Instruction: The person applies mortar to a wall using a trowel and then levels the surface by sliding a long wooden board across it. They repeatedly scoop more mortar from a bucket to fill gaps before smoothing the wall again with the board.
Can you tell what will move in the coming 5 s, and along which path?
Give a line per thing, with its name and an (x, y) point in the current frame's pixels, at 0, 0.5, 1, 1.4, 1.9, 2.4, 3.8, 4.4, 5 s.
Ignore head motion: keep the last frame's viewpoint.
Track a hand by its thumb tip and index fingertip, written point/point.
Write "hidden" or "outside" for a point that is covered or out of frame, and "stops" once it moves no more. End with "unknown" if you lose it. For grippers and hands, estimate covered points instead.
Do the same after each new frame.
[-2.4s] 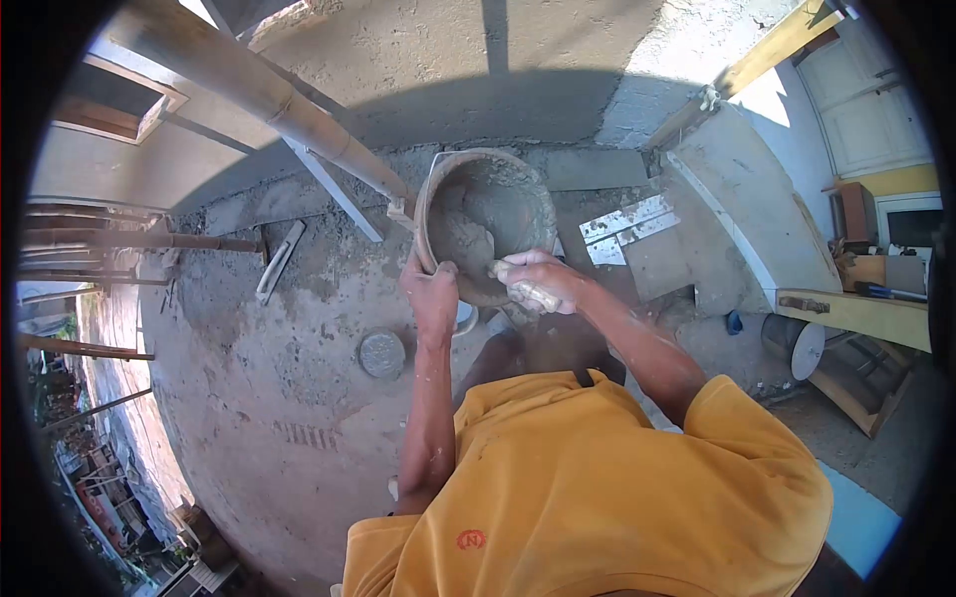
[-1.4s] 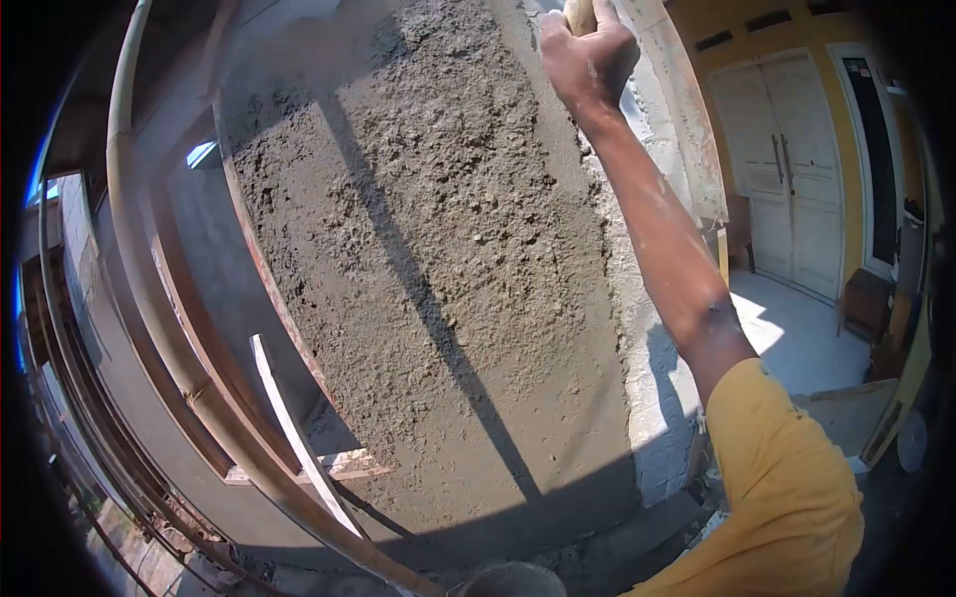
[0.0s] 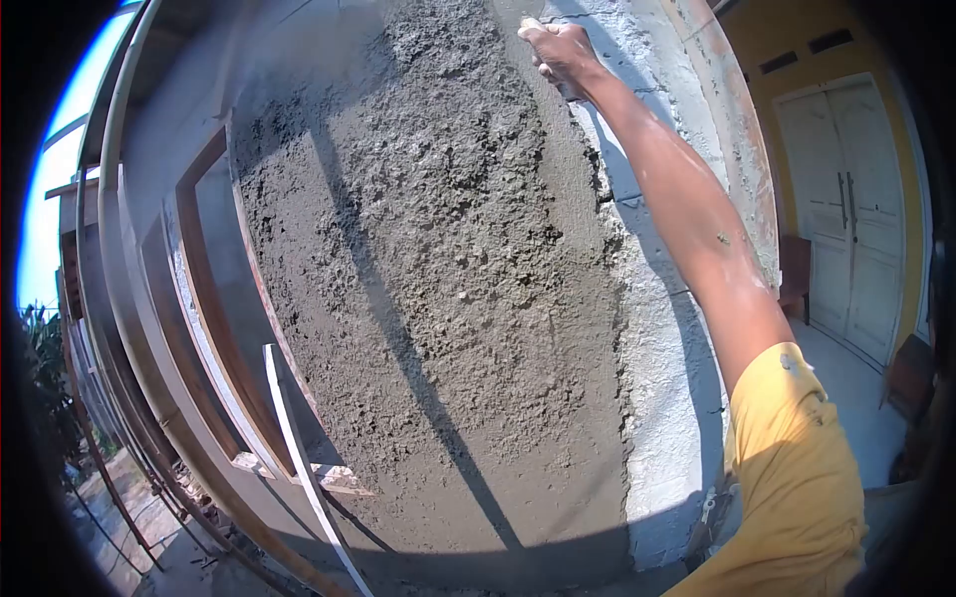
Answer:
pointed trowel with wooden handle: (530, 28) (501, 58) (466, 96) (547, 392) (587, 590) outside outside outside outside

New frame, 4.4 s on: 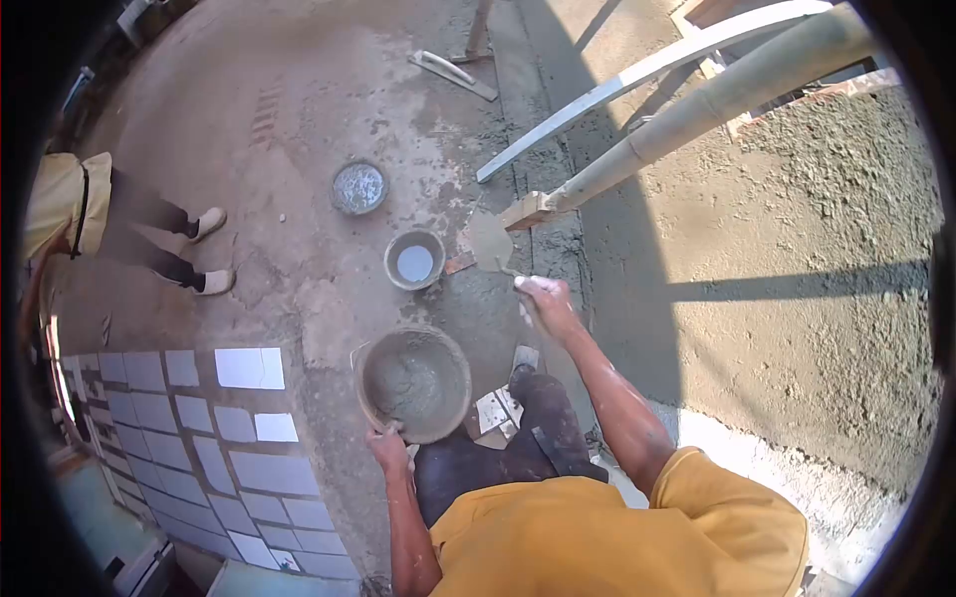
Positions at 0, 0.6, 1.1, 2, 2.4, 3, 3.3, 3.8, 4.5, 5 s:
mortar bucket: (414, 384) (345, 407) (370, 314) (373, 371) (362, 363) (369, 349) (380, 345) (377, 346) (374, 316) (448, 253)
pointed trowel with wooden handle: (503, 267) (687, 267) (757, 115) (751, 88) (721, 82) (743, 84) (736, 82) (736, 78) (746, 81) (633, 274)
left hand: (398, 425)/(387, 411) (343, 435)/(341, 427) (363, 362)/(367, 358) (382, 406)/(380, 401) (369, 403)/(370, 397) (369, 396)/(365, 389) (373, 394)/(378, 388) (374, 398)/(376, 392) (366, 369)/(368, 365) (415, 293)/(400, 275)
right hand: (523, 282)/(525, 300) (697, 280)/(690, 301) (757, 120)/(751, 130) (741, 88)/(748, 94) (721, 84)/(723, 95) (744, 86)/(738, 89) (742, 88)/(736, 88) (742, 88)/(740, 89) (754, 95)/(750, 93) (650, 299)/(641, 302)

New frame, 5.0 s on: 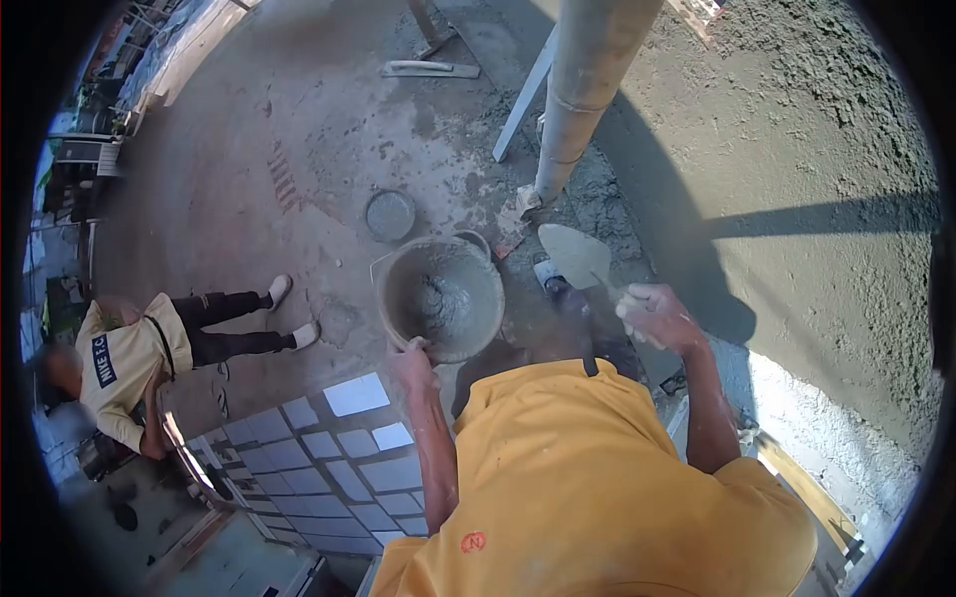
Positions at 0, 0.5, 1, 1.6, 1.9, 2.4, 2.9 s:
mortar bucket: (441, 298) (466, 331) (501, 342) (521, 332) (527, 313) (481, 328) hidden
pointed trowel with wooden handle: (600, 279) (505, 298) (544, 341) (524, 395) (556, 410) hidden hidden
left hand: (422, 344)/(409, 330) (427, 351)/(430, 318) (460, 361)/(464, 328) (477, 360)/(477, 332) (479, 334)/(479, 311) (453, 337)/(450, 310) (461, 339)/(445, 298)
right hand: (620, 304)/(619, 303) (513, 348)/(519, 333) (528, 372)/(538, 361) (521, 413)/(524, 420) (561, 422)/(562, 432) unknown

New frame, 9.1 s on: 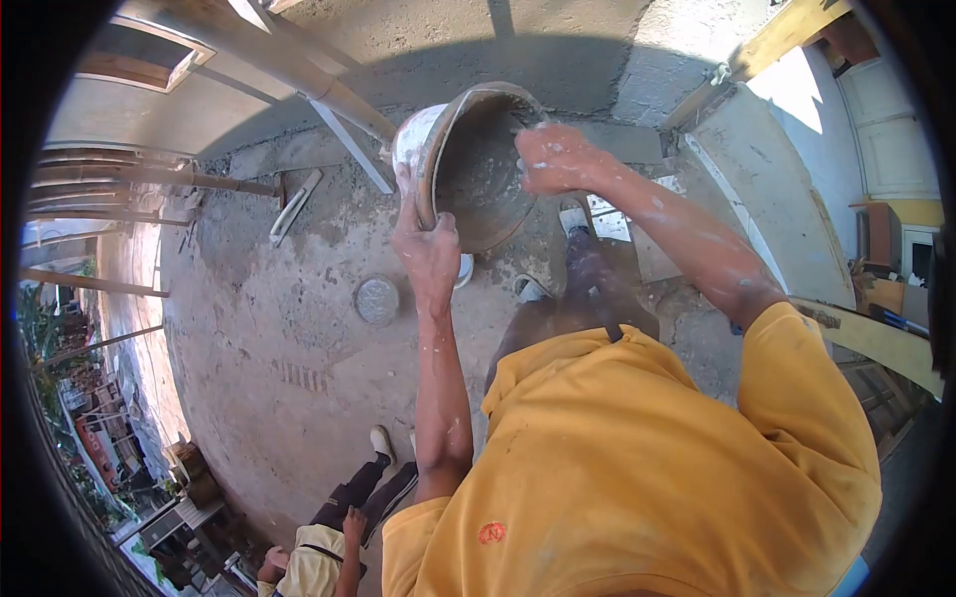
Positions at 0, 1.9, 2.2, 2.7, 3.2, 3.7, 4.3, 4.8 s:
mortar bucket: (474, 167) hidden (475, 203) (521, 172) (526, 162) (496, 154) (461, 161) (451, 135)
pointed trowel with wooden handle: (520, 157) hidden (592, 180) (544, 140) (541, 133) (538, 144) (520, 151) (495, 133)

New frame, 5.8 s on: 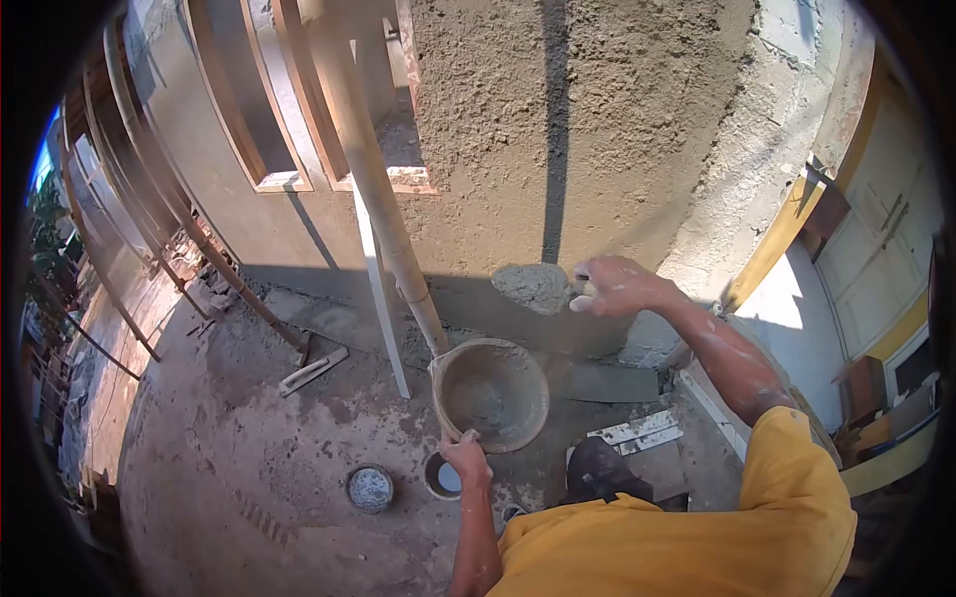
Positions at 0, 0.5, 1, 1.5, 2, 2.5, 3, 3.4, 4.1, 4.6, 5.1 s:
mortar bucket: (491, 394) (439, 434) (438, 433) (436, 433) (440, 397) (433, 393) (443, 381) (429, 436) (456, 493) (517, 454) (524, 418)
pointed trowel with wooden handle: (565, 291) (480, 152) (511, 292) (525, 359) (452, 379) (464, 399) (477, 353) (505, 210) (621, 393) (638, 423) (564, 382)
left hand: (475, 432)/(459, 416) (441, 463)/(414, 459) unknown
right hand: (576, 305)/(586, 289) (504, 148)/(500, 145) unknown

